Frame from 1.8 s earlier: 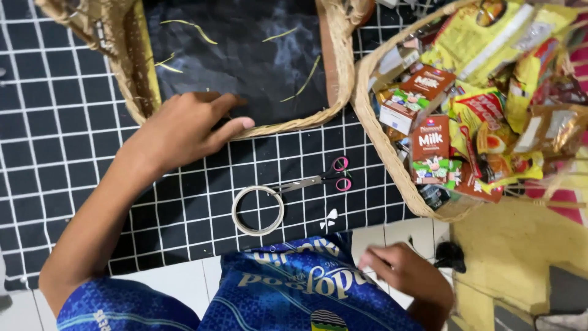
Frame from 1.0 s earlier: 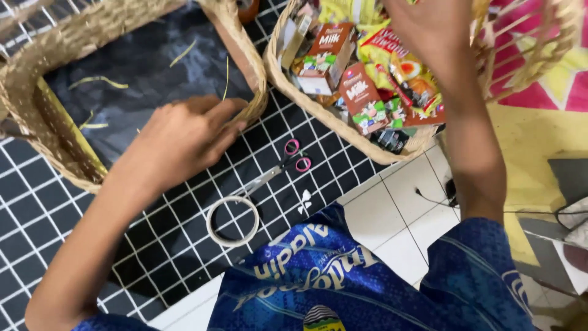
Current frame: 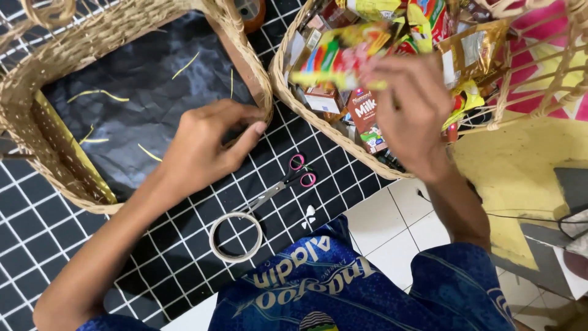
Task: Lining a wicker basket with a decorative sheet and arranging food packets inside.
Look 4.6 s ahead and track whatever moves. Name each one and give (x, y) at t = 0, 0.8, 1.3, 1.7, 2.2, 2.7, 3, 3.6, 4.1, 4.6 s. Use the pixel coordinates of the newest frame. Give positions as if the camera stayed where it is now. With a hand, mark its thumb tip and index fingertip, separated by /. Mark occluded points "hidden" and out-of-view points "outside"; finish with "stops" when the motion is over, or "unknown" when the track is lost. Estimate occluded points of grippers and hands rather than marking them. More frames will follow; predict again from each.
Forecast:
yellow Indomie noodle packet: (342, 55) (364, 78) (356, 75) (341, 74) (331, 68) (327, 76) (334, 76) (341, 71) (346, 70) (338, 63)
left hand: (257, 126)/(256, 117) (317, 108)/(320, 96) (305, 111)/(314, 93) (293, 104)/(302, 84) (277, 92)/(291, 72) (278, 89)/(291, 74) (292, 91)/(297, 65) (311, 88)/(288, 72) (313, 79)/(293, 71) (308, 72)/(287, 66)
right hand: (384, 71)/(371, 73) (362, 119)/(361, 123) (359, 124)/(361, 121) (366, 112)/(372, 113) (377, 97)/(383, 88) (381, 70)/(399, 44) (411, 32)/outside (415, 51)/(424, 33) (418, 55)/(417, 65) (372, 17)/(384, 20)

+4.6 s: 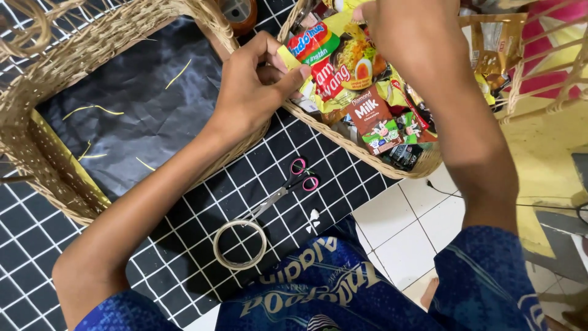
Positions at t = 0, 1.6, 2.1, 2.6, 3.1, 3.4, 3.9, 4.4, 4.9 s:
yellow Indomie noodle packet: (333, 63) (327, 48) stops
yellow Indomie noodle packet: hidden (421, 153) (303, 156) (213, 132) (197, 163) (169, 158) (171, 168) (144, 194) (131, 200)
left hand: (303, 73)/(281, 69) (308, 133)/(323, 136) (217, 188)/(232, 140) (208, 187)/(166, 139) (157, 134)/(139, 130) (115, 135)/(99, 134) (95, 156)/(124, 142) (120, 162)/(128, 148) (117, 158)/(125, 151)
right hand: (369, 11)/(382, 13) (508, 93)/(439, 76) (337, 85)/(363, 56) (248, 160)/(243, 103) (243, 165)/(242, 101) (262, 126)/(273, 97) (276, 96)/(285, 82) (256, 111)/(251, 83) (190, 198)/(166, 161)

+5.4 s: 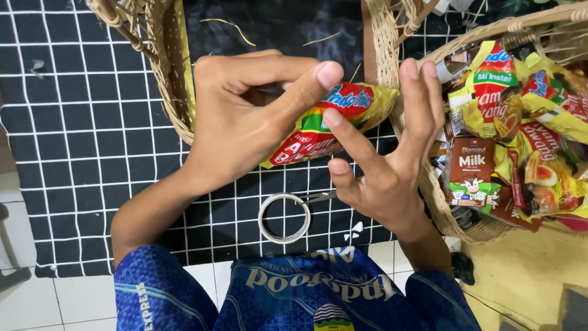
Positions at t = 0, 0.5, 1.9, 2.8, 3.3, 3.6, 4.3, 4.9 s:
yellow Indomie noodle packet: (326, 124) (316, 105) (347, 112) (341, 123) (340, 126) (336, 132) stops
left hand: (329, 76)/(330, 78) (321, 44)/(331, 48) (349, 99)/(337, 75) (344, 106)/(330, 81) (343, 106)/(331, 86) (337, 110)/(322, 87) stops
right hand: (328, 154)/(325, 110) (300, 130)/(314, 106) (336, 121)/(344, 112) (302, 148)/(342, 126) (295, 155)/(345, 129) (297, 160)/(345, 141) (296, 158)/(344, 143) (294, 160)/(340, 146)

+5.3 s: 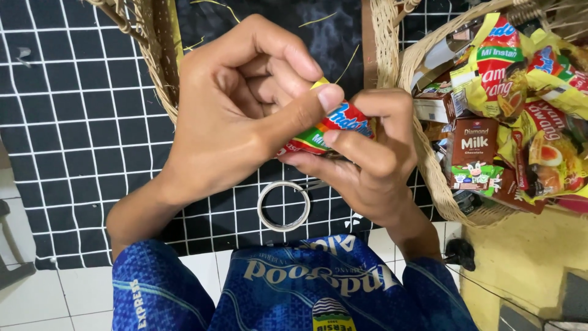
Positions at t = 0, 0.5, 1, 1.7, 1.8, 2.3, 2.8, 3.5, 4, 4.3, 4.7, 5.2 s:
yellow Indomie noodle packet: (327, 123) (320, 127) (320, 127) (317, 128) (314, 126) (313, 129) (309, 129) (310, 127) (309, 126) (309, 127) (310, 128) (309, 123)
left hand: (328, 100)/(308, 77) (328, 100)/(309, 77) (327, 99)/(306, 78) (329, 97)/(310, 75) (326, 96)/(308, 74) (319, 91)/(297, 74) (319, 90)/(295, 74) (318, 88)/(296, 75) (319, 88)/(296, 76) (319, 86)/(297, 76) (320, 89)/(297, 75) (313, 74)/(292, 59)
right hand: (286, 154)/(331, 141) (288, 154)/(338, 145) (291, 155)/(343, 140) (289, 156)/(343, 125) (286, 158)/(334, 126) (285, 175)/(334, 121) (282, 175)/(332, 125) (284, 176)/(337, 128) (286, 186)/(330, 124) (292, 191)/(335, 121) (292, 187)/(329, 131) (322, 171)/(373, 121)

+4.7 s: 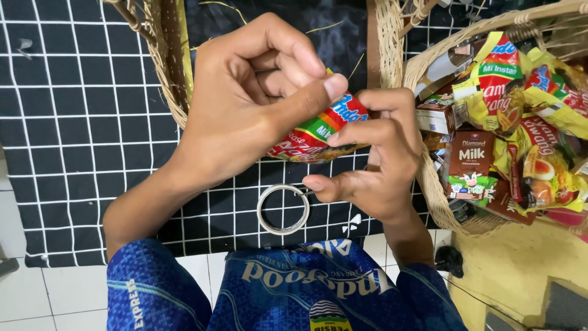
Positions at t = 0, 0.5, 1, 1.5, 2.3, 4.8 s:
yellow Indomie noodle packet: (322, 128) (321, 123) (247, 25) (282, 57) (287, 59) outside
left hand: (334, 91)/(314, 76) (328, 76)/(309, 61) outside (270, 6)/outside (279, 1)/(268, 6) (108, 17)/outside
right hand: (300, 186)/(337, 133) (331, 170)/(383, 124) (331, 93)/(336, 74) (290, 94)/(304, 48) (300, 92)/(298, 45) unknown

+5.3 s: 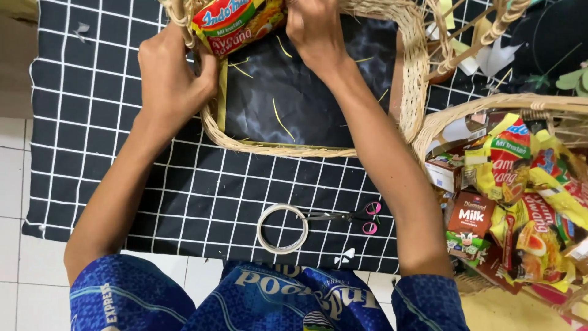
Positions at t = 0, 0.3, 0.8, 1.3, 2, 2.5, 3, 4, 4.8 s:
yellow Indomie noodle packet: (237, 20) (232, 19) (226, 15) (220, 20) (232, 5) (231, 13) (235, 12) stops
left hand: (204, 48)/(202, 33) (224, 54)/(207, 6) (209, 51)/(211, 14) (211, 61)/(210, 15) (210, 53)/(207, 18) (206, 54)/outside (208, 45)/outside (201, 33)/outside (210, 31)/outside

